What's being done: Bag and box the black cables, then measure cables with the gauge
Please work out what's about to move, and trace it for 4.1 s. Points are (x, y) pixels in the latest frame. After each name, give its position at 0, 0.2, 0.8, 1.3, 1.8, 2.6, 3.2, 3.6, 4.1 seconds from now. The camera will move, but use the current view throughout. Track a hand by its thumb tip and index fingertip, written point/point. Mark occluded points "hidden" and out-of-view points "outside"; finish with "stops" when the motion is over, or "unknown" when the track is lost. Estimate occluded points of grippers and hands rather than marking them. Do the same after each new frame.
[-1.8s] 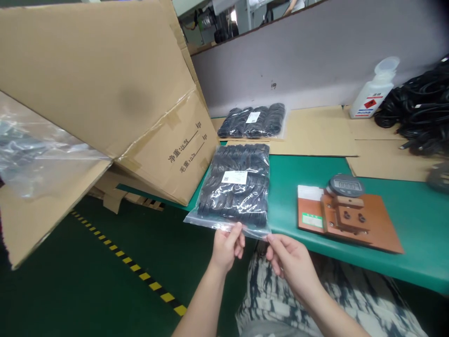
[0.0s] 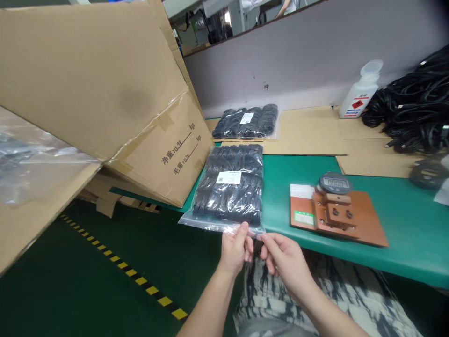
left hand: (247, 223)/(255, 236) (250, 224)/(256, 251) (255, 224)/(259, 251) (265, 226)/(268, 240) (268, 227)/(272, 240) (254, 227)/(255, 254) (223, 222)/(225, 233) (193, 216)/(200, 230) (181, 215)/(186, 230)
right hand: (260, 233)/(260, 247) (261, 233)/(263, 252) (268, 234)/(265, 247) (273, 234)/(266, 246) (277, 239)/(272, 246) (257, 231)/(259, 243) (251, 229)/(257, 245) stops

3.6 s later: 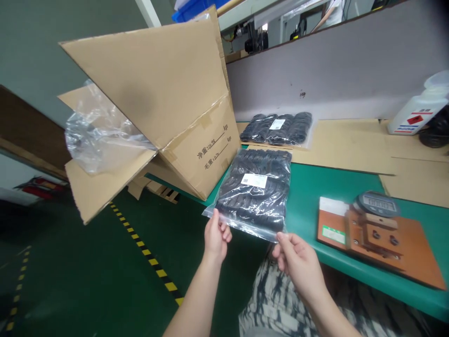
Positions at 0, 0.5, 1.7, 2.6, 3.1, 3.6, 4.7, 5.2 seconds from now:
left hand: (218, 208)/(221, 223) (207, 205)/(208, 220) (279, 187)/(266, 168) (287, 147)/(278, 139) (286, 151)/(279, 141) (246, 180)/(243, 169) unknown

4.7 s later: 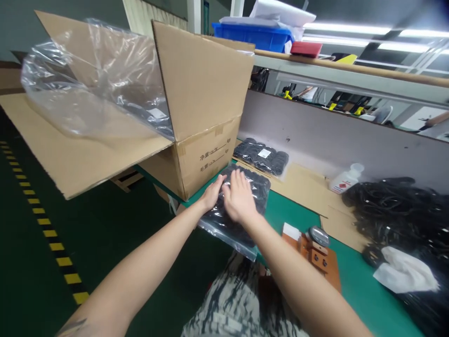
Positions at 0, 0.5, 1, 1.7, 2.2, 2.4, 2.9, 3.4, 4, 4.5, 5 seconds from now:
clear bag of coiled black cables: (237, 208) (236, 204) (237, 206) (239, 211) (237, 208) (234, 209) (233, 208) (234, 207) (235, 225) (235, 228) (230, 250)
right hand: (225, 186)/(234, 173) (241, 199)/(246, 187) (249, 169)/(255, 157) (228, 172)/(228, 164) (234, 178)/(245, 170) (235, 180)/(246, 172) (251, 245)/(256, 230) (250, 249)/(248, 263) (264, 275)/(254, 281) (259, 255)/(249, 255) (257, 264)/(244, 263)

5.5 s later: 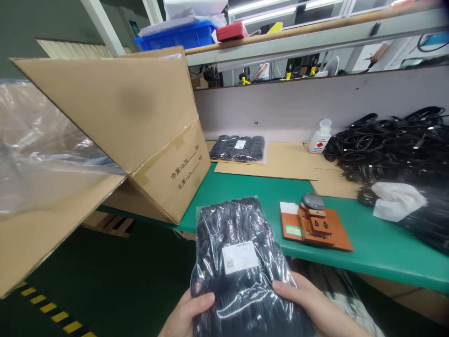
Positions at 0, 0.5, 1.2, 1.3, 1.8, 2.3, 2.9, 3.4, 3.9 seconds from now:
clear bag of coiled black cables: (241, 269) (273, 281) (242, 132) (236, 141) (237, 141) (237, 144) (237, 145) (235, 144) (239, 137)
right hand: (273, 278)/(263, 274) (330, 293)/(298, 269) (253, 120)/(254, 123) (247, 127)/(247, 128) (241, 141)/(242, 135) (239, 142)/(242, 135) (240, 141)/(244, 135) (273, 151)/(276, 147) (369, 217)/(356, 209)

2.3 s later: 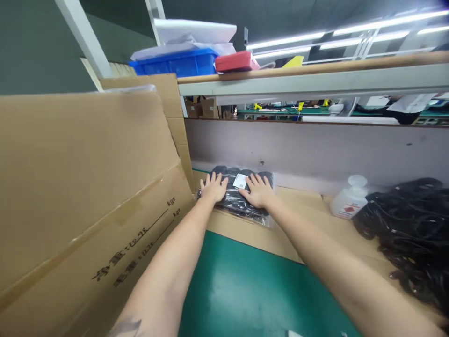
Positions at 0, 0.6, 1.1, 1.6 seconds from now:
clear bag of coiled black cables: (236, 189) (237, 188) (235, 184) (240, 179)
left hand: (229, 178)/(224, 171) (233, 168)/(228, 160) (232, 174)/(228, 166) (257, 171)/(245, 167)
right hand: (238, 187)/(244, 176) (240, 187)/(247, 176) (283, 214)/(288, 203) outside

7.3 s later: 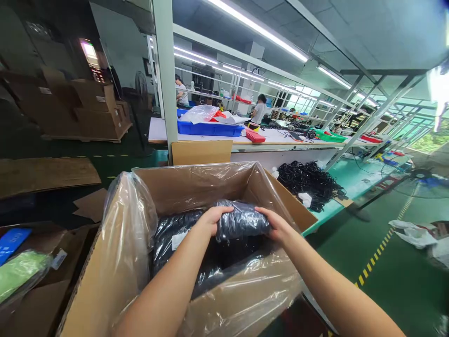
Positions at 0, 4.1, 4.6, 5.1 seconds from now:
clear bag of coiled black cables: (242, 223) hidden (276, 229) (276, 229)

